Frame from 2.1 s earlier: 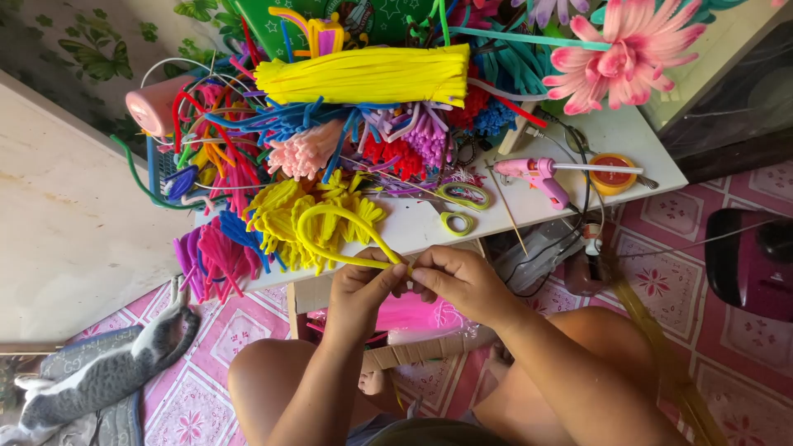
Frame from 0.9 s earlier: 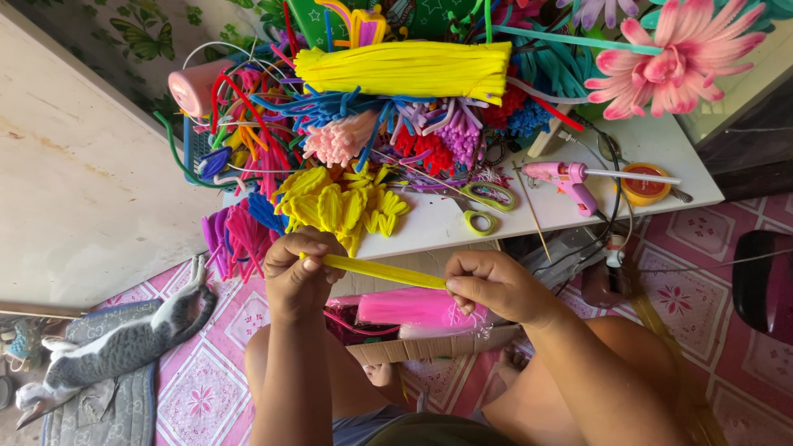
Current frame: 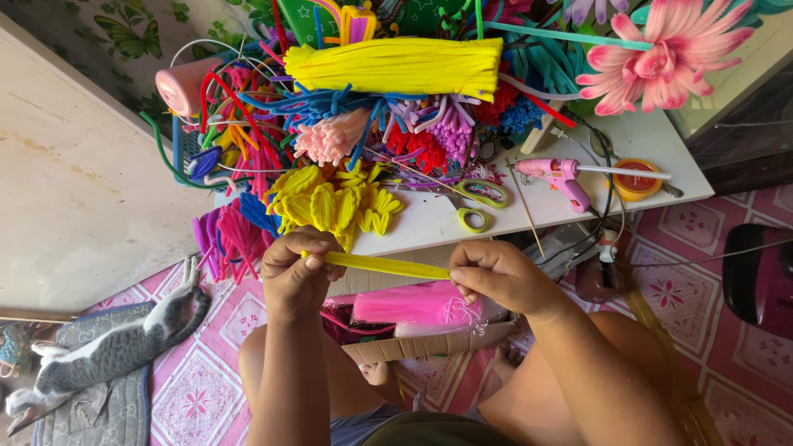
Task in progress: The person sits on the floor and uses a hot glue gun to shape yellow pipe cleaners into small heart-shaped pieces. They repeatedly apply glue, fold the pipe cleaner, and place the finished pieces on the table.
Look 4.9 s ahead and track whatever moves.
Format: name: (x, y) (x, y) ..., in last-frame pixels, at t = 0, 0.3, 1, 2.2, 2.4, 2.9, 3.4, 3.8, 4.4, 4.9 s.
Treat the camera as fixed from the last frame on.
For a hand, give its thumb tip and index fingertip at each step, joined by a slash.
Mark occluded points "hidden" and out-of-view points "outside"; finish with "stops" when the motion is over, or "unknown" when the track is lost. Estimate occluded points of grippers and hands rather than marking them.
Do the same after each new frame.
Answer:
yellow pipe cleaner: (384, 265) (398, 257) (405, 255) (408, 248) (406, 248) (403, 252) (403, 255) (401, 258) (401, 260) (407, 281)
pink hot glue gun: (555, 172) (555, 172) (553, 170) (501, 211) (497, 214) (491, 219) (492, 216) (564, 182) (553, 179) (523, 161)
left hand: (318, 259)/(325, 249) (346, 242)/(323, 207) (417, 242)/(426, 259) (414, 238)/(424, 251) (413, 239)/(426, 251) (414, 241)/(426, 253) (414, 242)/(428, 256) (409, 245)/(422, 260) (413, 246)/(420, 262) (422, 267)/(427, 286)
right hand: (454, 274)/(457, 285) (459, 269)/(462, 276) (570, 194)/(595, 188) (508, 227)/(496, 224) (502, 228)/(494, 225) (497, 233)/(491, 231) (495, 231)/(490, 230) (558, 201)/(573, 201) (549, 197)/(568, 193) (468, 246)/(457, 230)

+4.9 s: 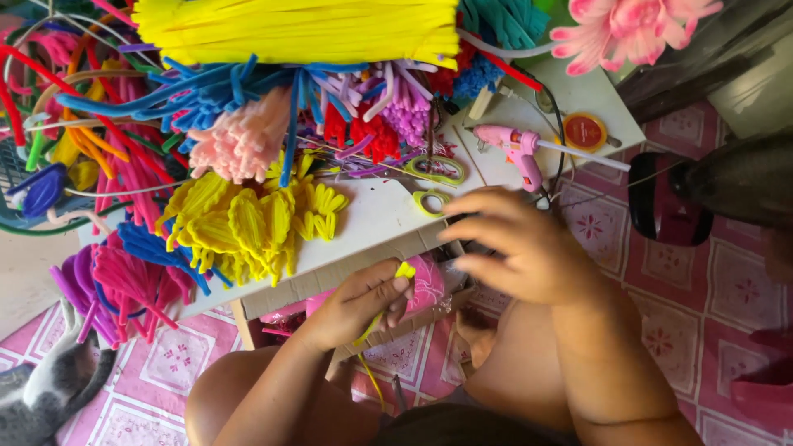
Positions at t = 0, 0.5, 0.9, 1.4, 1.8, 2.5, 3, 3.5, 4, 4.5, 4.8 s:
yellow pipe cleaner: (387, 300) (397, 312) (398, 306) (383, 310) (374, 301) (362, 286) (361, 287) (371, 280) (377, 282) (374, 277) (368, 270)
pink hot glue gun: (511, 142) (511, 142) (511, 142) (511, 142) (511, 143) (458, 228) (453, 228) (482, 201) (502, 144) stops
left hand: (402, 280)/(410, 299) (417, 293)/(427, 311) (411, 284)/(425, 286) (409, 283)/(403, 283) (397, 267)/(390, 273) (378, 243)/(371, 253) (376, 244)/(369, 253) (381, 246)/(374, 252) (373, 242)/(370, 246) (355, 223)/(356, 232) (340, 219)/(340, 233)
right hand: (461, 255)/(446, 237) (427, 282)/(417, 275) (430, 277)/(427, 276) (487, 233)/(479, 223) (522, 167)/(541, 153) (451, 244)/(465, 228) (447, 243)/(463, 228) (474, 215)/(485, 208) (508, 165)/(516, 144) (505, 203)/(498, 196) (390, 311)/(376, 317)

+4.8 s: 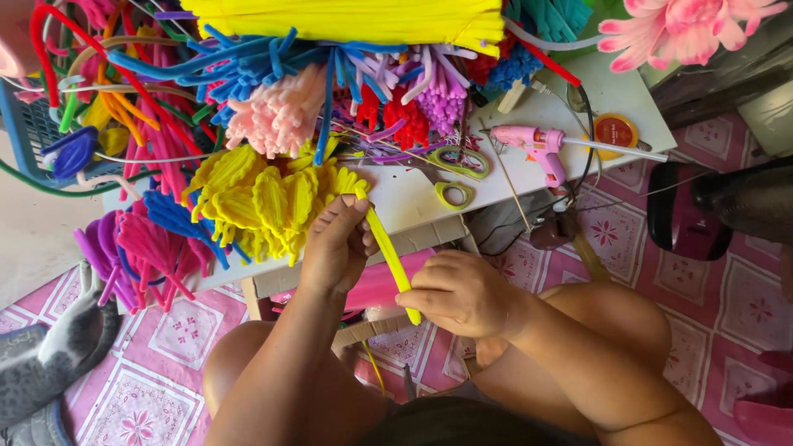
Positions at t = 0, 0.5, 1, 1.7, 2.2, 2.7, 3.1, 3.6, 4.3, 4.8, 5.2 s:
yellow pipe cleaner: (389, 255) (406, 246) (408, 260) (413, 274) (416, 305) (410, 306) (425, 268) (414, 265) (378, 234) (378, 258) (384, 257)
left hand: (364, 203)/(363, 216) (402, 234)/(396, 242) (402, 251)/(398, 261) (412, 264)/(401, 275) (422, 281)/(414, 290) (422, 288)/(419, 287) (420, 272)/(415, 279) (414, 270)/(413, 261) (403, 241)/(405, 234) (407, 280)/(406, 269) (391, 269)/(391, 251)
right hand: (410, 297)/(396, 302) (404, 269)/(410, 266) (403, 266)/(413, 265) (421, 270)/(419, 239) (425, 283)/(422, 277) (421, 274)/(421, 276) (434, 270)/(432, 268) (432, 257)/(442, 270) (422, 253)/(421, 266) (417, 277)/(419, 283) (417, 271)/(420, 278)

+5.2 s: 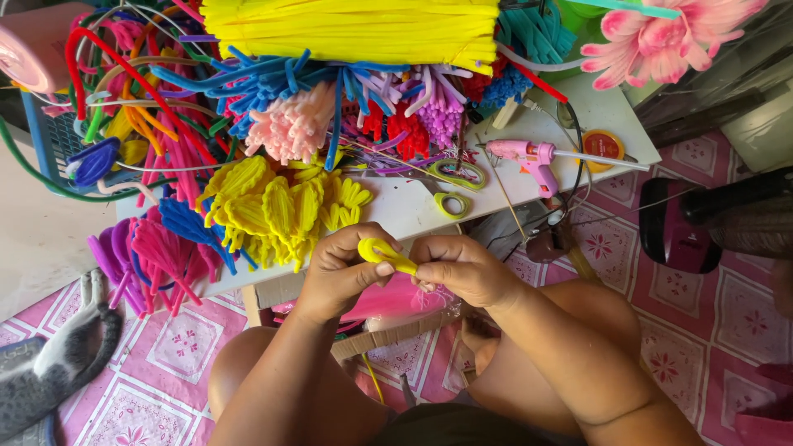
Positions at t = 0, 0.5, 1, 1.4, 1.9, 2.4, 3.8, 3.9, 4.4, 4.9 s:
yellow pipe cleaner: (387, 256) (395, 270) (399, 285) (399, 291) (398, 292) (399, 295) (361, 221) stops
pink hot glue gun: (527, 154) (527, 154) (527, 154) (527, 154) (527, 154) (527, 154) (533, 154) (546, 166) (484, 254) (482, 255)
left hand: (393, 266)/(393, 250) (382, 274)/(386, 256) (373, 287)/(376, 275) (373, 295)/(376, 282) (379, 298)/(383, 283) (371, 295)/(374, 289) (379, 243)/(377, 239) (379, 241)/(379, 236) stops
right hand: (417, 270)/(420, 277) (426, 282)/(431, 288) (427, 295)/(434, 303) (428, 302)/(438, 310) (429, 302)/(437, 310) (428, 304)/(434, 312) (535, 176)/(542, 172) (542, 194)/(551, 181) (472, 277)/(479, 252) (469, 275)/(478, 254)

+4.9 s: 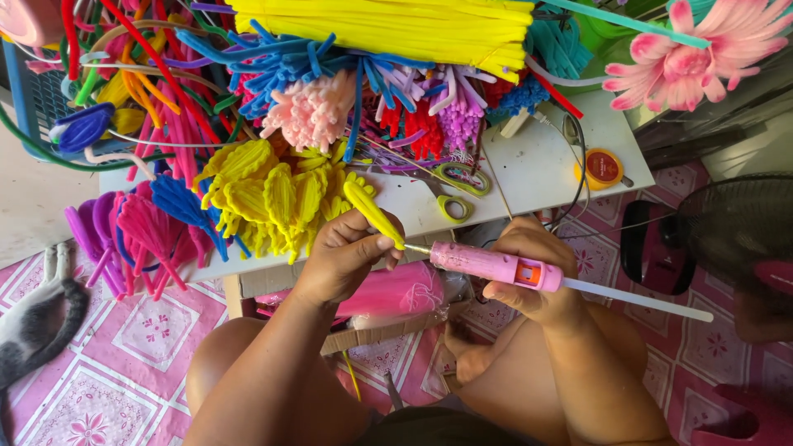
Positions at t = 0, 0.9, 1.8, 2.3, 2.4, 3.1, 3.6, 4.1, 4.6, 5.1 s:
yellow pipe cleaner: (374, 214) (386, 228) (438, 246) (434, 240) (431, 237) (408, 224) (409, 223) (410, 218) (419, 221) (419, 255)
pink hot glue gun: (498, 266) (528, 165) (540, 166) stops
left hand: (391, 242)/(393, 235) (398, 256)/(394, 253) (422, 267)/(419, 266) (418, 259)/(415, 257) (416, 256)/(413, 253) (411, 246)/(404, 249) (415, 246)/(409, 248) (416, 239)/(410, 241) (419, 244)/(418, 239) (432, 284)/(427, 273)
right hand: (484, 285)/(491, 264) (524, 186)/(544, 166) (453, 235)/(449, 228) (455, 231)/(450, 228) (455, 232)/(451, 228) (424, 245)/(426, 237) (421, 246)/(423, 240) (421, 241)/(423, 242) (430, 241)/(432, 247) (434, 279)/(434, 283)

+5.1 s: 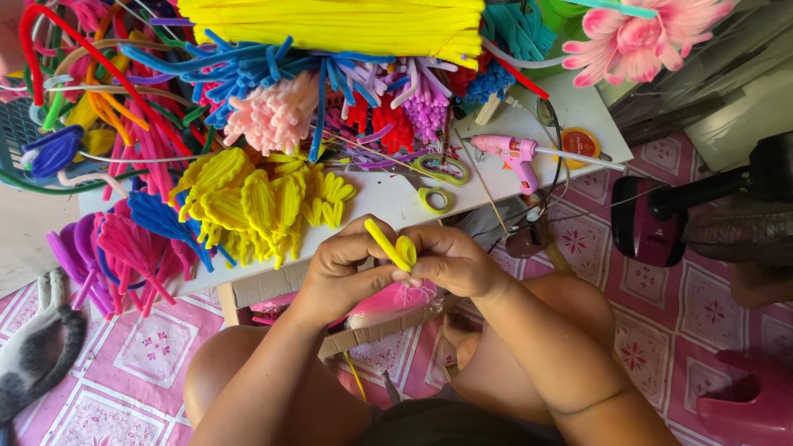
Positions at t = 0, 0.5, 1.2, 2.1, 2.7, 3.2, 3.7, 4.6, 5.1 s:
yellow pipe cleaner: (393, 247) (400, 257) (404, 251) (422, 219) (426, 234) (407, 228) (375, 219) (360, 207) (355, 206)
pink hot glue gun: (509, 149) (509, 149) (509, 149) (509, 149) (509, 149) (509, 149) (510, 157) (462, 259) (464, 262)
left hand: (408, 274)/(402, 264) (409, 280)/(397, 278) (406, 270)/(397, 269) (389, 238)/(386, 230) (400, 258)/(398, 260) (389, 253)/(387, 255) (379, 249)/(369, 258) (370, 241)/(368, 243) (366, 241)/(364, 243)
right hand: (410, 269)/(411, 273) (406, 273)/(408, 275) (404, 265)/(430, 258) (407, 225)/(406, 217) (407, 246)/(403, 235) (504, 208)/(505, 198) (510, 181)/(518, 167) (461, 288)/(466, 257) (457, 294)/(465, 260)

